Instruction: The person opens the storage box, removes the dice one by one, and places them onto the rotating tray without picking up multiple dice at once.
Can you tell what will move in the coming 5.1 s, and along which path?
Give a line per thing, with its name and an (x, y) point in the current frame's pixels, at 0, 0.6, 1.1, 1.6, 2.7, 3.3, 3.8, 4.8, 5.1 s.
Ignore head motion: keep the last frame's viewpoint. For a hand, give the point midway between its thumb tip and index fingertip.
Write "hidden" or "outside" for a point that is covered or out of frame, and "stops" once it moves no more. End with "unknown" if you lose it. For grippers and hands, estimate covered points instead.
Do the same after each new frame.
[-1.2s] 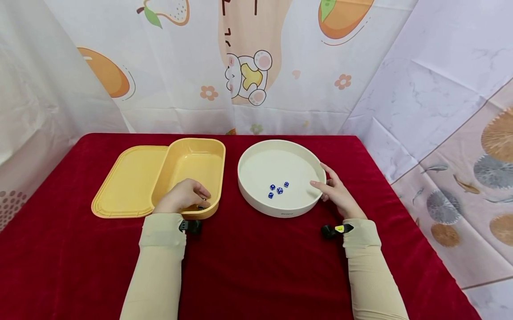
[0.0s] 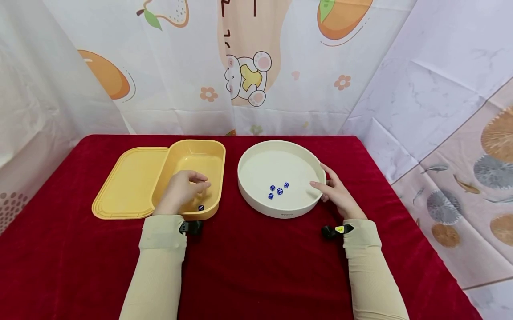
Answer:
blue die with white pips: hidden (208, 173) (227, 173) (245, 180) (262, 192) (263, 192) hidden hidden hidden
left hand: (205, 184) (211, 172) (229, 174) (246, 180) (264, 193) (264, 192) (264, 192) (240, 178) (223, 176)

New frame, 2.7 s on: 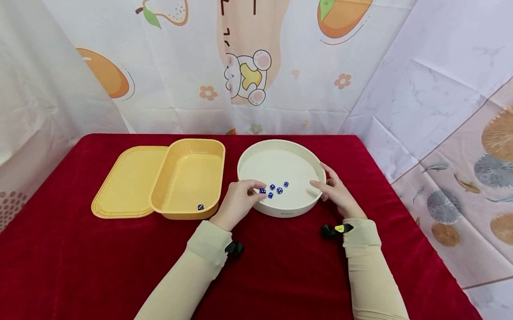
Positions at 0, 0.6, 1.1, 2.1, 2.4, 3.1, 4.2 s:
left hand: (264, 192) (264, 192) (264, 191) (240, 178) (222, 175) (205, 186) (204, 205)

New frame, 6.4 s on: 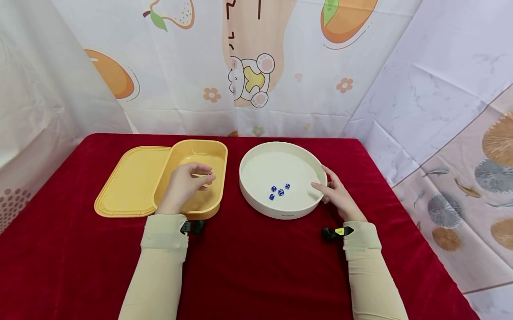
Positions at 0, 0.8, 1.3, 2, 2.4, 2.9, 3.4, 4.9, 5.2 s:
blue die with white pips: hidden (225, 169) (242, 175) (257, 183) (263, 184) (265, 182) (265, 183) (263, 187) (263, 187)
left hand: (210, 175) (227, 169) (243, 175) (258, 183) (265, 184) (267, 182) (265, 182) (245, 178) (233, 179)

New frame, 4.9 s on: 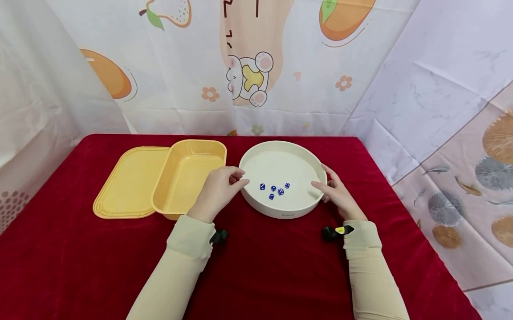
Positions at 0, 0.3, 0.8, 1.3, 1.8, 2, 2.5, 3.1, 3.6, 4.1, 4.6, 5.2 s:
left hand: (244, 178) (233, 179) (215, 184) (206, 195) (203, 207) (200, 209) (204, 209) (203, 210) (197, 209) (195, 209) (210, 205) (212, 184)

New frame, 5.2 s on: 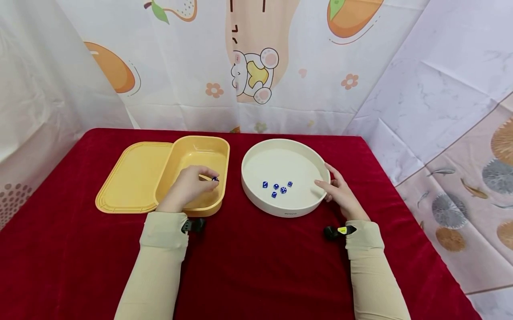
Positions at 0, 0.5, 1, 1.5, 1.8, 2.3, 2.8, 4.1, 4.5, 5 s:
blue die with white pips: (215, 180) (221, 173) (227, 169) (208, 157) (219, 157) (249, 171) (257, 177) (282, 196) (288, 201) (287, 197)
left hand: (215, 181) (221, 174) (228, 169) (210, 157) (221, 157) (251, 171) (259, 178) (284, 199) (290, 204) (290, 201)

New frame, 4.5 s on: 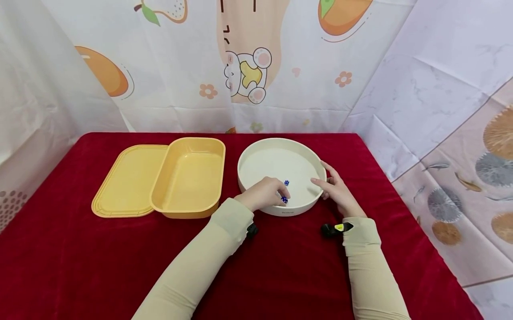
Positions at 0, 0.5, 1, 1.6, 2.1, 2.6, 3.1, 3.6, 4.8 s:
left hand: (286, 203) (286, 200) (284, 200) (284, 199) (287, 194) (272, 170) (239, 162) (211, 195) (191, 211)

